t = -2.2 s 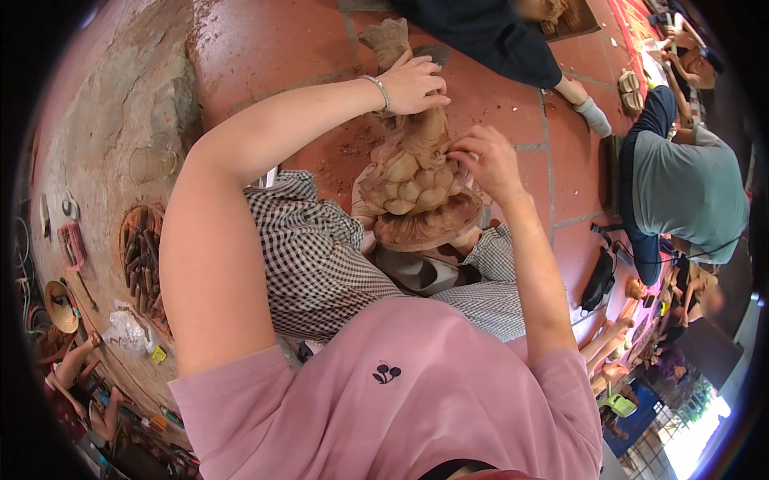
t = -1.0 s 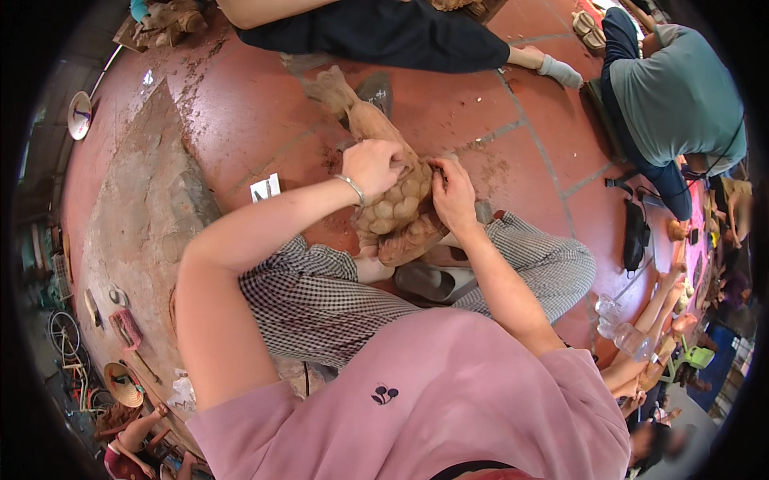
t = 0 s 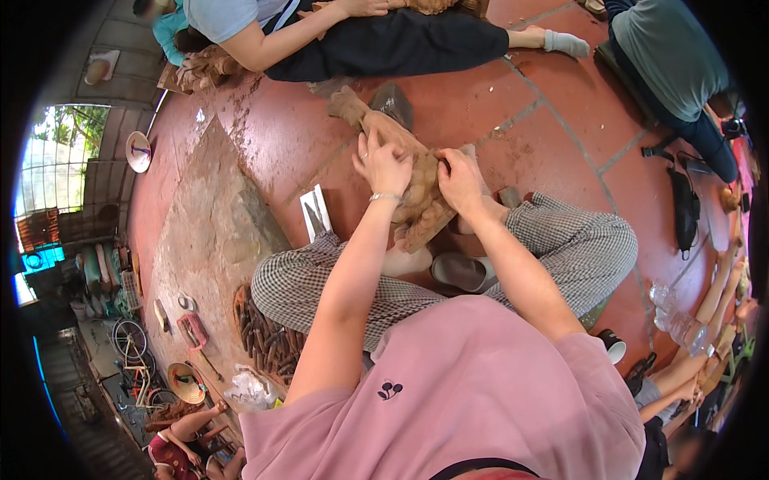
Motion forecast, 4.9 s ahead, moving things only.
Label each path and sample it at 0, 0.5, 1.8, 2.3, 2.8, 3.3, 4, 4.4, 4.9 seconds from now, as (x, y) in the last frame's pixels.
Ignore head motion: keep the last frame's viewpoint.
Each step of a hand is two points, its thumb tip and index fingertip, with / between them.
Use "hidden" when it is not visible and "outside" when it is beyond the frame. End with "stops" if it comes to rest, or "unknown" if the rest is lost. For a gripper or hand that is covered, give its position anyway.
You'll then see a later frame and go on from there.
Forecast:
small folded piece of sandpaper: (402, 157) (395, 162) (403, 146) (396, 153) (394, 154) (402, 141) (404, 143) (401, 141) (398, 138)
left hand: (411, 155)/(399, 160) (402, 161)/(393, 164) (409, 145)/(400, 146) (404, 157)/(394, 155) (404, 156)/(392, 155) (408, 144)/(395, 144) (405, 145)/(396, 144) (407, 142)/(400, 139) (403, 134)/(396, 134)

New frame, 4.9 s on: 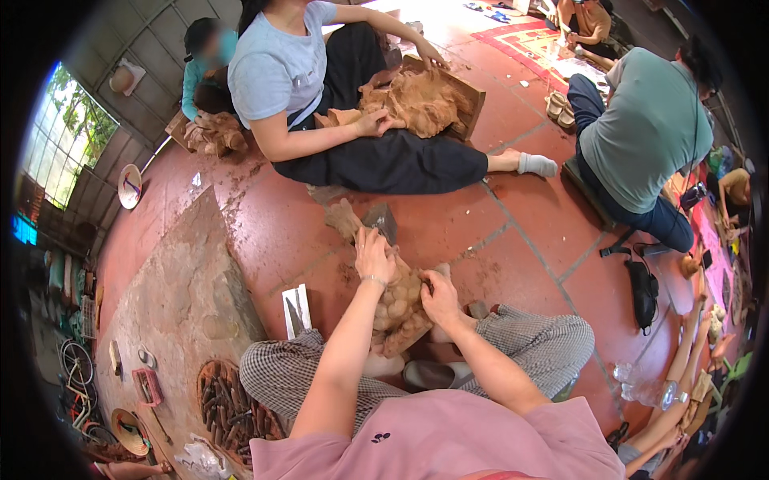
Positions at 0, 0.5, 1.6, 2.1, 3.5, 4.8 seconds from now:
small folded piece of sandpaper: (386, 254) (384, 251) (387, 279) (391, 267) stops
left hand: (391, 251)/(385, 250) (390, 256)/(380, 255) (391, 281)/(383, 281) (392, 269)/(388, 269) (394, 270)/(390, 262) (399, 269)/(390, 266)

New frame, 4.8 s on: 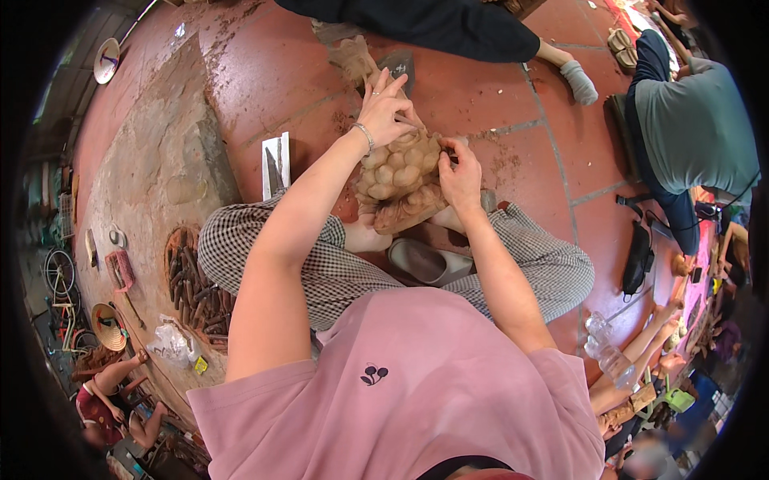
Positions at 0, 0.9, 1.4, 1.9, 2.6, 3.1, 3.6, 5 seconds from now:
left hand: (411, 130)/(402, 124) (413, 134)/(404, 131) (418, 133)/(406, 129) (413, 133)/(407, 132) (414, 134)/(409, 131) (393, 126)/(393, 120) (407, 135)/(395, 132) (423, 128)/(407, 128)

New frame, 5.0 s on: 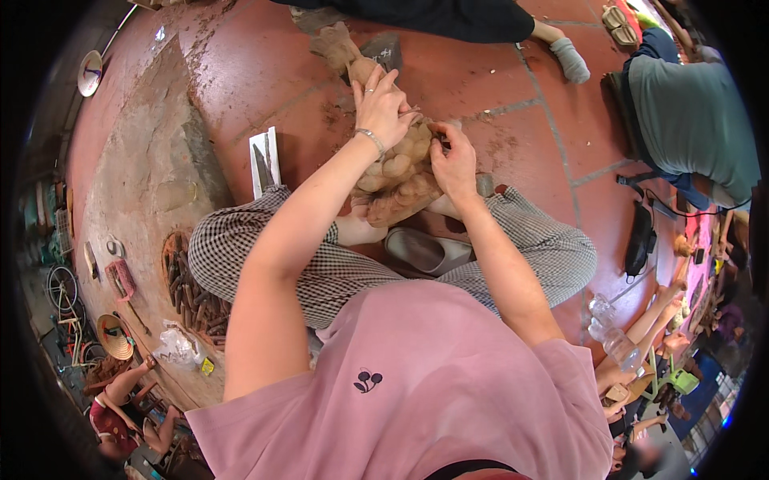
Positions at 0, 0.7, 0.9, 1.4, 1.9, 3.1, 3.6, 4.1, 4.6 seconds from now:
small folded piece of sandpaper: (410, 112) (402, 117) (390, 123) (390, 128) (395, 124) (390, 121) (386, 114) hidden hidden
left hand: (413, 114)/(396, 115) (407, 121)/(387, 117) (399, 130)/(379, 124) (396, 133)/(375, 128) (399, 126)/(385, 126) (394, 122)/(378, 121) (392, 117)/(375, 115) (395, 114)/(385, 115) (398, 109)/(396, 100)

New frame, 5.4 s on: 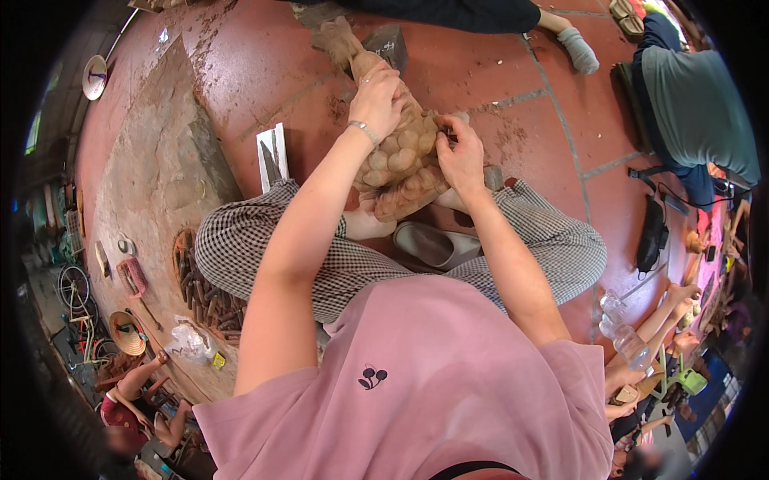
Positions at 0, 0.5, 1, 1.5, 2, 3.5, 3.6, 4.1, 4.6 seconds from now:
small folded piece of sandpaper: (399, 97) (387, 105) (385, 105) (388, 104) (399, 102) (385, 102) (404, 97) (406, 94) (407, 78)
left hand: (407, 100)/(397, 96) (396, 111)/(373, 106) (390, 111)/(370, 107) (394, 110)/(373, 106) (404, 108)/(387, 105) (391, 106)/(379, 101) (406, 103)/(395, 98) (405, 98)/(392, 97) (402, 78)/(395, 77)

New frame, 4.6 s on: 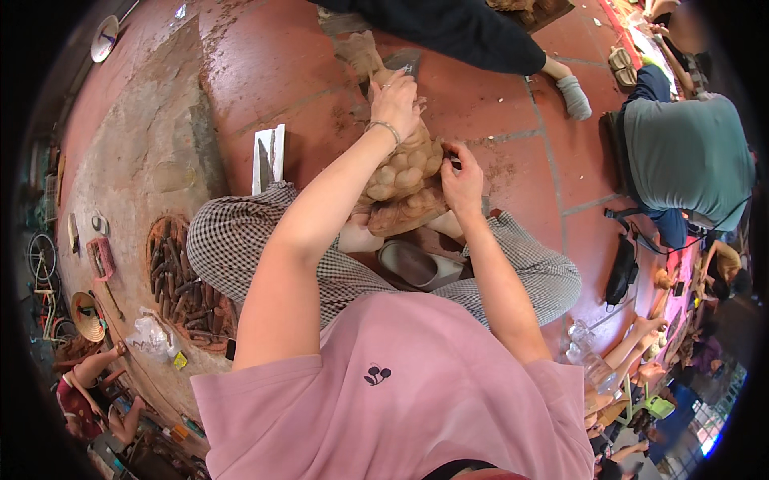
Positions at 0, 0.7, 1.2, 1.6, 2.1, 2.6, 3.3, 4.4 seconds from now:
small folded piece of sandpaper: (419, 103) hidden hidden hidden (403, 80) (407, 85) (397, 83) hidden
left hand: (414, 103)/(409, 100) (409, 100)/(404, 94) (401, 78)/(393, 70) (399, 77)/(390, 67) (401, 86)/(390, 87) (407, 90)/(392, 92) (400, 85)/(386, 87) (390, 75)/(389, 60)
right hand: (447, 159)/(447, 146) (443, 161)/(445, 147) (441, 161)/(441, 149) (441, 162)/(442, 148) (441, 161)/(442, 147) (443, 162)/(444, 148) (445, 160)/(446, 146) (380, 135)/(379, 130)

